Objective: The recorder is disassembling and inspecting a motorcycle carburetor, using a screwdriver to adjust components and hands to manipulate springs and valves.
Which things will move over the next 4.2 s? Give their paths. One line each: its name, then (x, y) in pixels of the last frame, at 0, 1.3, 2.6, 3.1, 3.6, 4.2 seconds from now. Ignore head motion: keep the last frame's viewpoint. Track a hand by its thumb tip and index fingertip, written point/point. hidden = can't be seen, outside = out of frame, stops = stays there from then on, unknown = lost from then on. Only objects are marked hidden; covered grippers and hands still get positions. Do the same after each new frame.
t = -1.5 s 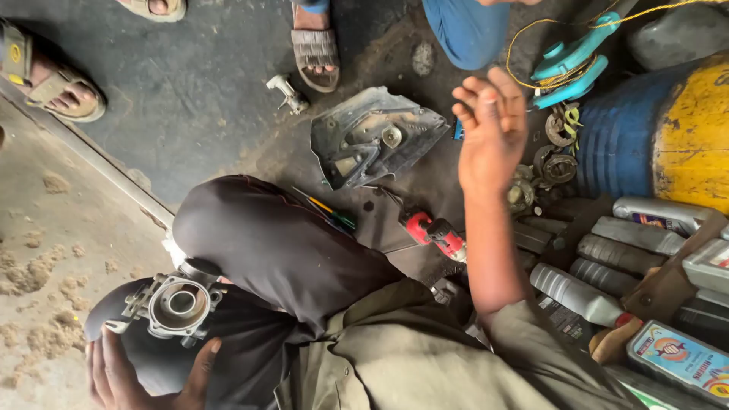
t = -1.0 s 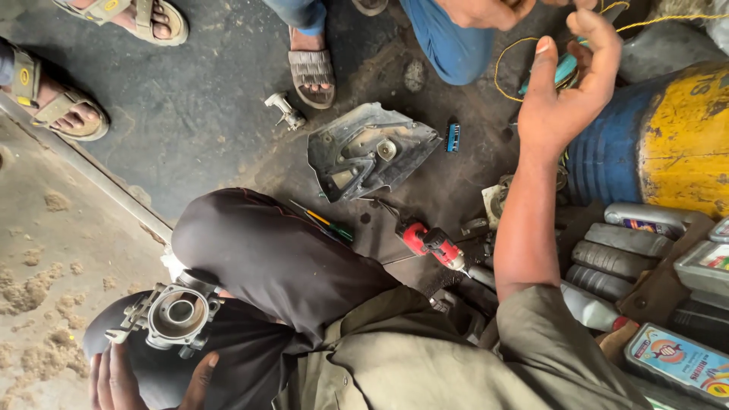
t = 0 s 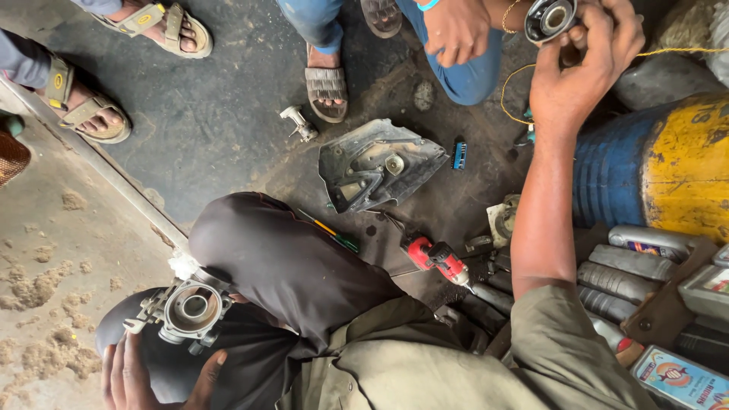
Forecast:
silver carburetor body: (190, 310) (200, 303) (208, 303) (201, 307) stops
black rubber diaphragm with slide: (551, 18) (254, 256) (227, 285) (207, 305) (219, 292) (219, 290)
left hand: (220, 353)/(131, 337) (241, 340)/(146, 337) (252, 326)/(157, 324) (245, 329)/(153, 327) stops
right hand: (554, 43)/(579, 8) (243, 291)/(234, 229) (245, 299)/(222, 244) (223, 308)/(212, 302) (230, 304)/(231, 297) (229, 296)/(217, 294)

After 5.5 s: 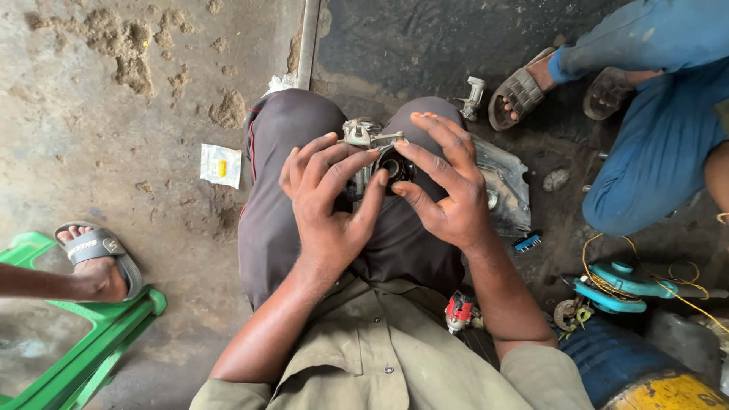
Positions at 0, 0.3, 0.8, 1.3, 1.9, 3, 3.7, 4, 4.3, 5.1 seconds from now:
left hand: (382, 177)/(373, 153) (372, 169)/(371, 156) (371, 173)/(368, 156) (370, 174)/(369, 159) (371, 176)/(371, 160) (378, 191)/(381, 165) (385, 197)/(376, 162) (392, 197)/(378, 159) (392, 190)/(377, 154) (375, 184)/(365, 157)
right hand: (391, 188)/(402, 144) (392, 192)/(399, 147) (394, 185)/(395, 146) (403, 176)/(404, 148) (395, 196)/(409, 152) (395, 201)/(414, 156) (405, 189)/(423, 173) (403, 185)/(420, 175) (407, 181)/(419, 171) (414, 180)/(421, 168)

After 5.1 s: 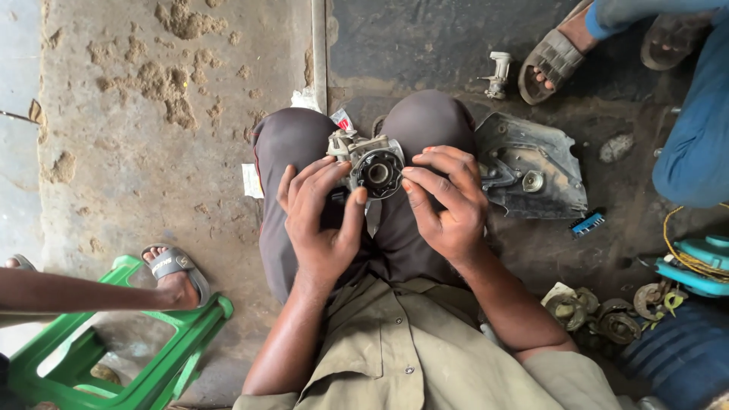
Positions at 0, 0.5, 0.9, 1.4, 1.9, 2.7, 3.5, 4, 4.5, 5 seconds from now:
silver carburetor body: (367, 163) (367, 168) (367, 169) (361, 166) (359, 163) (361, 162) (354, 150) (388, 144) stops
black rubber diaphragm with slide: (378, 172) (378, 179) (378, 181) (374, 173) (372, 170) (376, 169) (378, 159) (400, 152) stops
long metal coil spring: hidden hidden hidden hidden hidden (689, 199) (660, 165) (578, 154) (441, 164) (425, 172)
left hand: (363, 192)/(345, 168) (352, 175)/(345, 173) (342, 177)/(339, 174) (368, 199)/(337, 165) (374, 202)/(335, 158) (364, 205)/(336, 160) (372, 187)/(344, 150) (388, 184)/(359, 141) (388, 191)/(360, 146) (392, 187)/(365, 142)
right hand: (405, 181)/(407, 169) (404, 183)/(408, 173) (411, 183)/(413, 170) (419, 182)/(413, 171) (411, 194)/(398, 182) (344, 268)/(346, 253) (612, 172)/(649, 153) (562, 162)/(564, 153) (430, 170)/(448, 145) (405, 177)/(416, 148)

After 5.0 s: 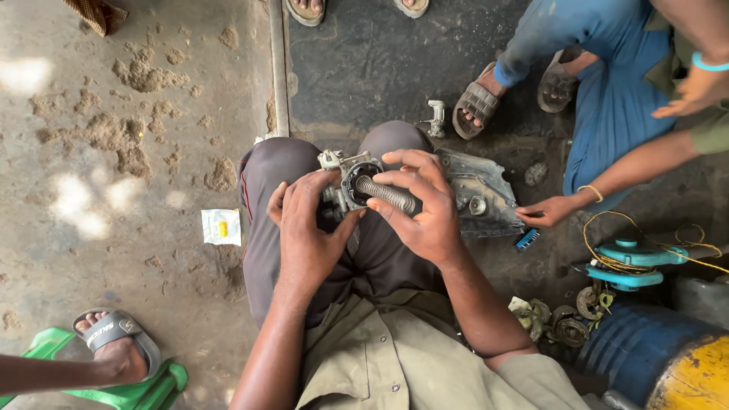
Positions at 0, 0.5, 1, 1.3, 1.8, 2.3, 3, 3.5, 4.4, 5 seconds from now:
silver carburetor body: (352, 182) (341, 180) (340, 178) (347, 184) (346, 181) (346, 181) (344, 180) (348, 180) (342, 182) (366, 197)
black rubber diaphragm with slide: (362, 183) (364, 182) (368, 180) (377, 184) (383, 180) hidden hidden hidden hidden (356, 197)
long metal coil spring: (387, 195) (403, 190) (393, 200) (393, 200) (393, 200) (393, 200) (401, 215) (403, 215) (380, 206) (365, 201)
round metal carburetor cap: (477, 206) (477, 206) (477, 206) (477, 206) (514, 191) (482, 182) (423, 200) (441, 200) (452, 189) (437, 189)
left hand: (360, 215)/(334, 176) (362, 211)/(338, 173) (370, 222)/(320, 173) (381, 227)/(328, 175) (396, 221)/(367, 172) (402, 227)/(391, 190) (408, 233)/(401, 197) (406, 227)/(404, 203) (388, 222)/(381, 199) (363, 231)/(344, 186)
right hand: (371, 204)/(378, 177) (384, 209)/(401, 163) (470, 213)/(499, 185) (504, 219)/(531, 213) (521, 197)/(537, 184) (502, 191)/(508, 177) (418, 219)/(433, 181) (431, 231)/(450, 182) (408, 233)/(406, 178) (399, 229)/(382, 186)

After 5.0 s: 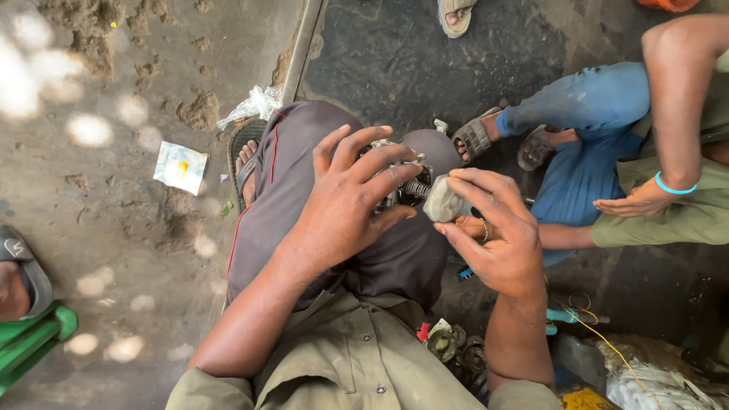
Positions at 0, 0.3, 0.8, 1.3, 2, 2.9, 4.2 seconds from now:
round metal carburetor cap: (445, 199) (421, 197) (415, 192) (413, 190) (412, 189) (411, 188) (441, 185)
left hand: (410, 218)/(419, 168) (397, 233)/(412, 141) (408, 227)/(409, 138) (404, 220)/(410, 137) (403, 219)/(408, 136) (394, 221)/(410, 137) (420, 195)/(384, 119)
right hand: (440, 227)/(452, 182) (426, 223)/(426, 185) (426, 219)/(415, 184) (422, 212)/(417, 178) (422, 213)/(418, 175) (421, 213)/(418, 173) (426, 230)/(468, 194)

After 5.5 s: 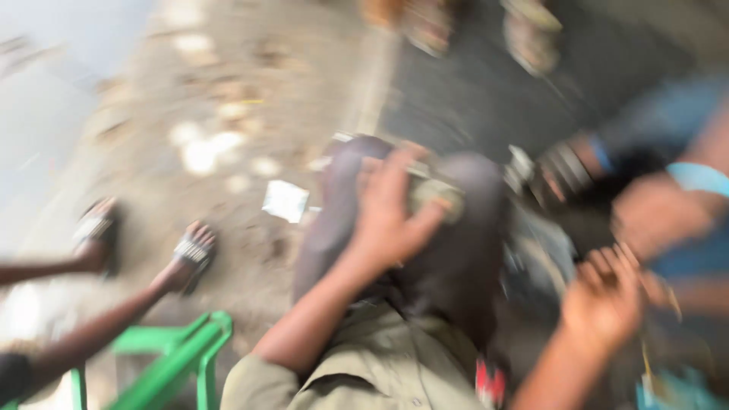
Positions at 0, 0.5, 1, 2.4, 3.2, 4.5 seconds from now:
silver carburetor body: (428, 194) (452, 210) (469, 222) (467, 203) stops
round metal carburetor cap: (437, 200) (460, 216) (476, 228) (474, 211) (476, 209) (482, 203)

